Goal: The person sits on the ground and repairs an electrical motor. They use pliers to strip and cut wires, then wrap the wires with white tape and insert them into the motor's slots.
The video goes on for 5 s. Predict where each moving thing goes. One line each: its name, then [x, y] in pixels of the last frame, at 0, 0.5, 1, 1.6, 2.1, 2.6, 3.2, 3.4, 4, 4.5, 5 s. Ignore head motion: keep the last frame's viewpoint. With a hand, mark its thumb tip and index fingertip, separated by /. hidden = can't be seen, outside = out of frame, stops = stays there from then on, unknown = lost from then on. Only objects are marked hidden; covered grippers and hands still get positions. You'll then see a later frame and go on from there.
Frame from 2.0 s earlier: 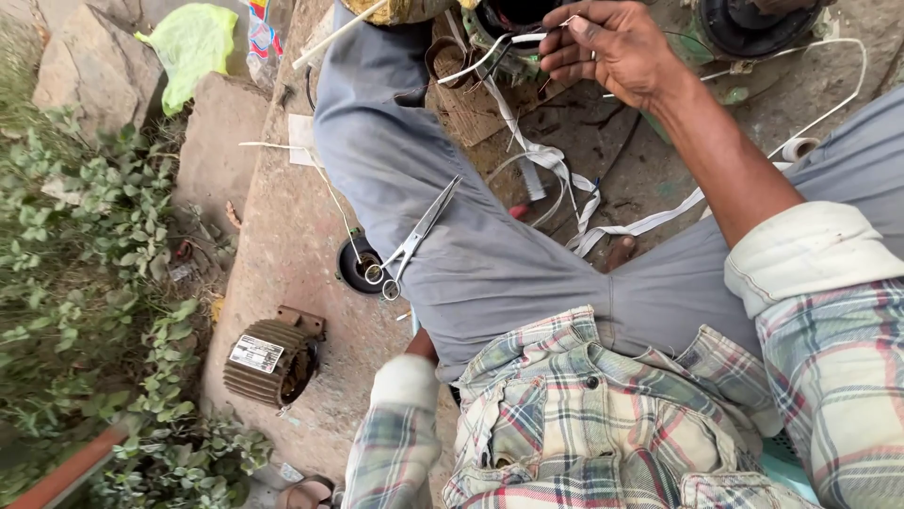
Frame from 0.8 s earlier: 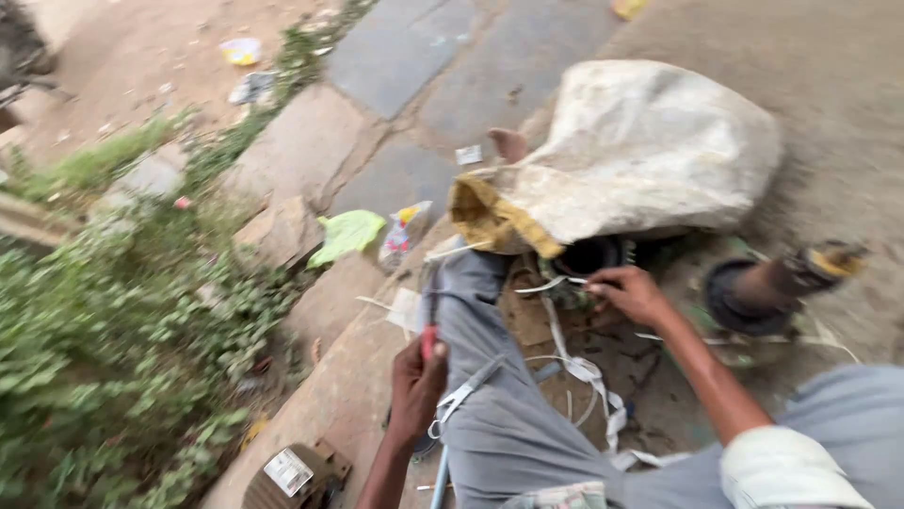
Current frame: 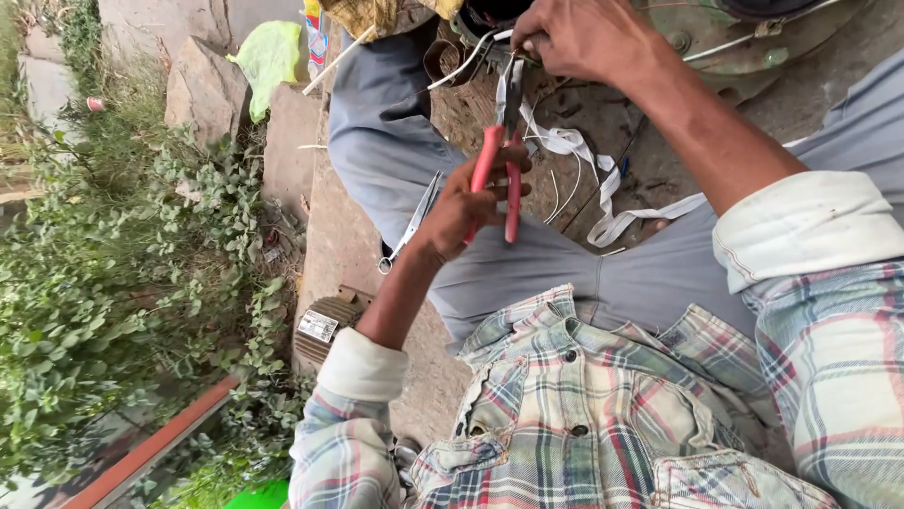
red-handled pliers: [504, 139] [489, 126] [510, 143] [505, 135] [511, 156] [518, 138] [517, 141] [499, 139] [510, 133] [500, 105] [493, 112]
left hand: [489, 208]/[519, 149] [476, 192]/[483, 143] [484, 212]/[524, 147] [480, 202]/[499, 174] [490, 229]/[524, 161] [503, 208]/[516, 181] [518, 200]/[521, 174] [500, 208]/[491, 148] [505, 198]/[512, 172] [524, 174]/[519, 117] [519, 165]/[514, 136]
right hand: [540, 43]/[521, 40] [534, 40]/[522, 39] [536, 42]/[524, 38] [535, 42]/[525, 36] [538, 46]/[527, 43] [536, 43]/[526, 43] [537, 43]/[534, 44] [542, 45]/[530, 44] [537, 45]/[527, 44] [519, 47]/[520, 35] [511, 55]/[519, 45]

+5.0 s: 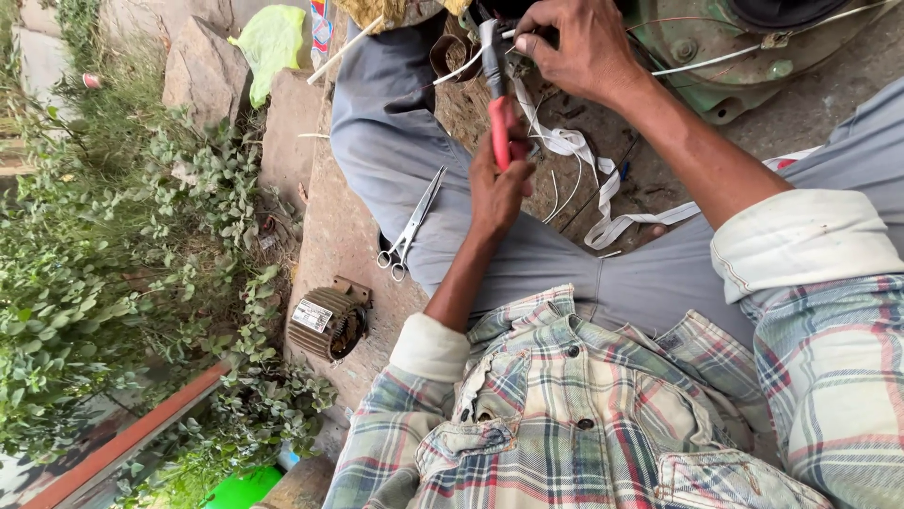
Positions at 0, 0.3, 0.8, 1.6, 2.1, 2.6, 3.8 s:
red-handled pliers: [499, 105] [458, 133] [504, 100] [513, 92] [534, 154] hidden [589, 158]
thin copper wire: hidden hidden hidden hidden hidden [598, 93] [635, 77]
left hand: [521, 161]/[517, 131] [460, 142]/[489, 143] [520, 154]/[504, 101] [527, 145]/[521, 113] [546, 201]/[553, 177] [594, 163]/[592, 143] [558, 3]/[565, 11]
right hand: [520, 48]/[529, 39] [525, 50]/[525, 36] [526, 39]/[531, 29] [527, 43]/[535, 41] [549, 38]/[551, 13] [603, 54]/[599, 55] outside

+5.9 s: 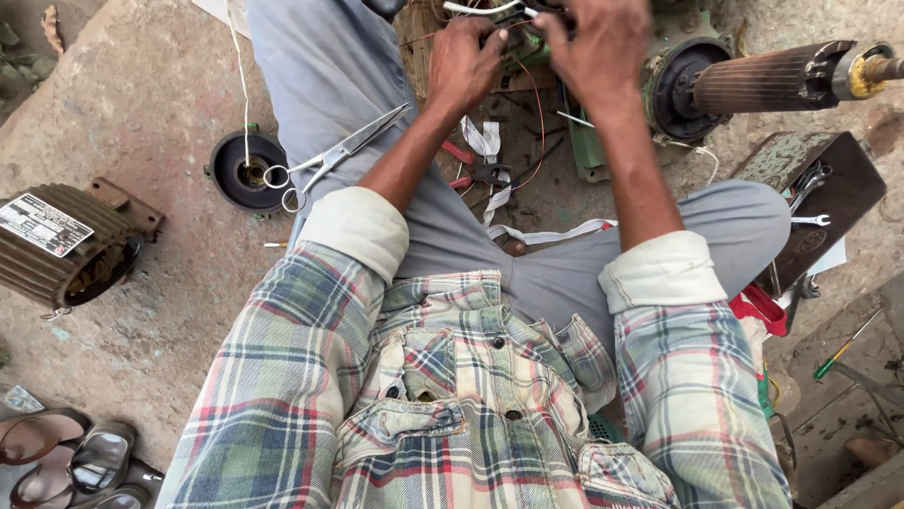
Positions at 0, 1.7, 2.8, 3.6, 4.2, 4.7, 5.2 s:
red-handled pliers: [476, 170] [476, 170] [443, 164] [494, 223] [487, 181] [501, 151] [491, 226]
thin copper wire: [538, 99] [482, 87] [470, 138] [488, 123] [507, 100] [500, 100] [599, 100]
left hand: [504, 30]/[498, 37] [484, 94]/[484, 111] [453, 188]/[446, 174] [449, 248]/[451, 237] [457, 237]/[488, 199] [463, 207]/[477, 180] [456, 247]/[462, 230]

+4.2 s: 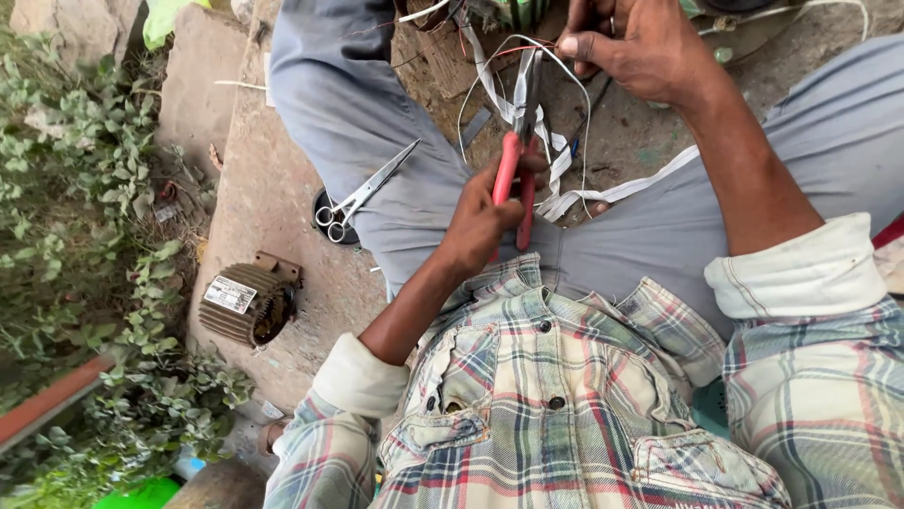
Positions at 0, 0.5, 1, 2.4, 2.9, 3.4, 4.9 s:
red-handled pliers: [518, 148] [524, 110] [554, 190] [533, 162] stops
thin copper wire: [530, 49] [517, 54] [585, 8] hidden hidden hidden hidden
left hand: [519, 214]/[542, 163] [518, 181]/[524, 147] [532, 222]/[537, 203] unknown
right hand: [567, 42]/[574, 38] [558, 53]/[581, 44] [698, 20]/[704, 10] [605, 158]/[610, 142] [597, 155]/[603, 133] [602, 135]/[611, 115] [592, 103]/[592, 72]

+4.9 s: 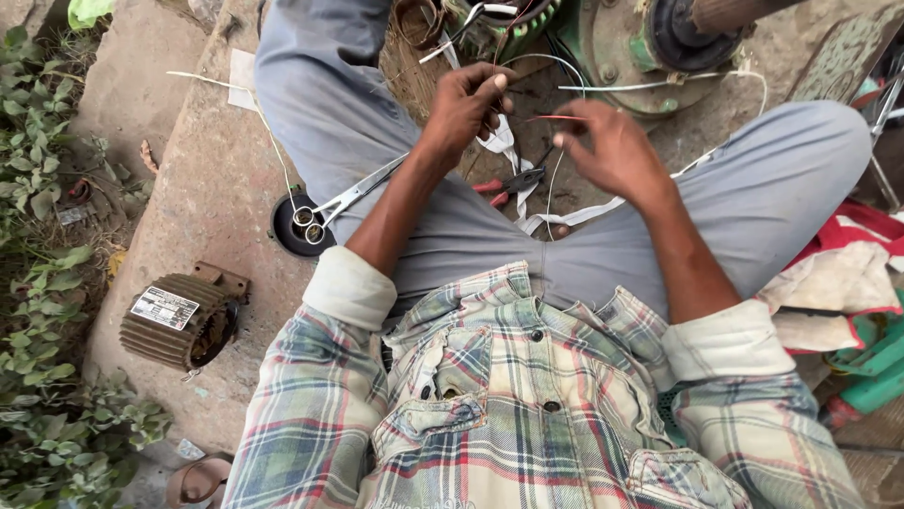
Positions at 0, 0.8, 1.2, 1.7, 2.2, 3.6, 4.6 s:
long thin white insulation sleeve: [562, 62] [562, 62] [562, 62] [575, 114] [531, 159] [532, 111] [478, 15]
left hand: [503, 81]/[512, 76] [497, 118]/[502, 107] [459, 101]/[472, 97] [537, 108]/[542, 89] [567, 230]/[567, 197] [469, 142]/[479, 127] [469, 36]/[471, 19]
right hand: [558, 140]/[558, 113] [567, 191]/[565, 189] [586, 149]/[588, 131] [566, 142]/[571, 126] [529, 145]/[524, 149] [546, 124]/[546, 126] unknown

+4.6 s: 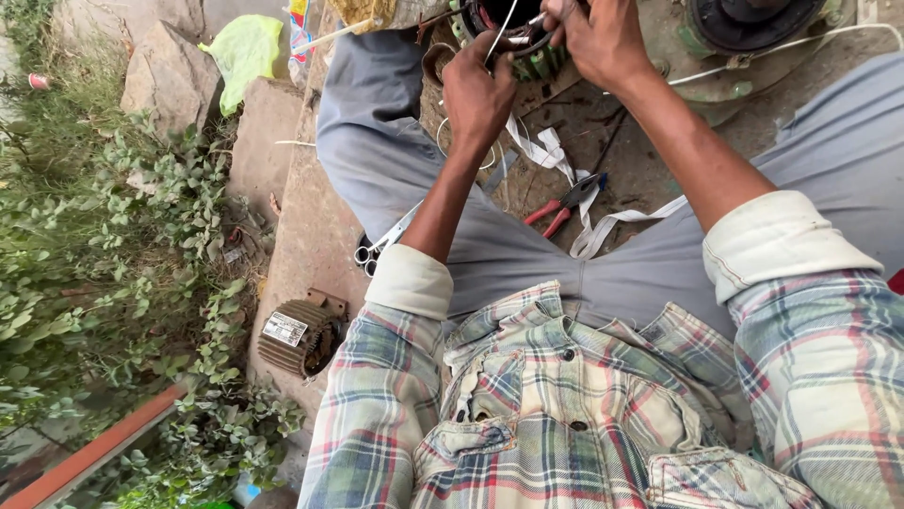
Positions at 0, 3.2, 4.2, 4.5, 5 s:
steel scissors: [390, 236] [390, 236] [386, 220] [549, 201] [538, 223]
long thin white insulation sleeve: [492, 49] [526, 133] [508, 179] [502, 169] [499, 155]
left hand: [507, 57]/[508, 40] [486, 132]/[485, 127] [394, 257]/[400, 257] [550, 266]/[565, 249] [564, 288]/[533, 203]

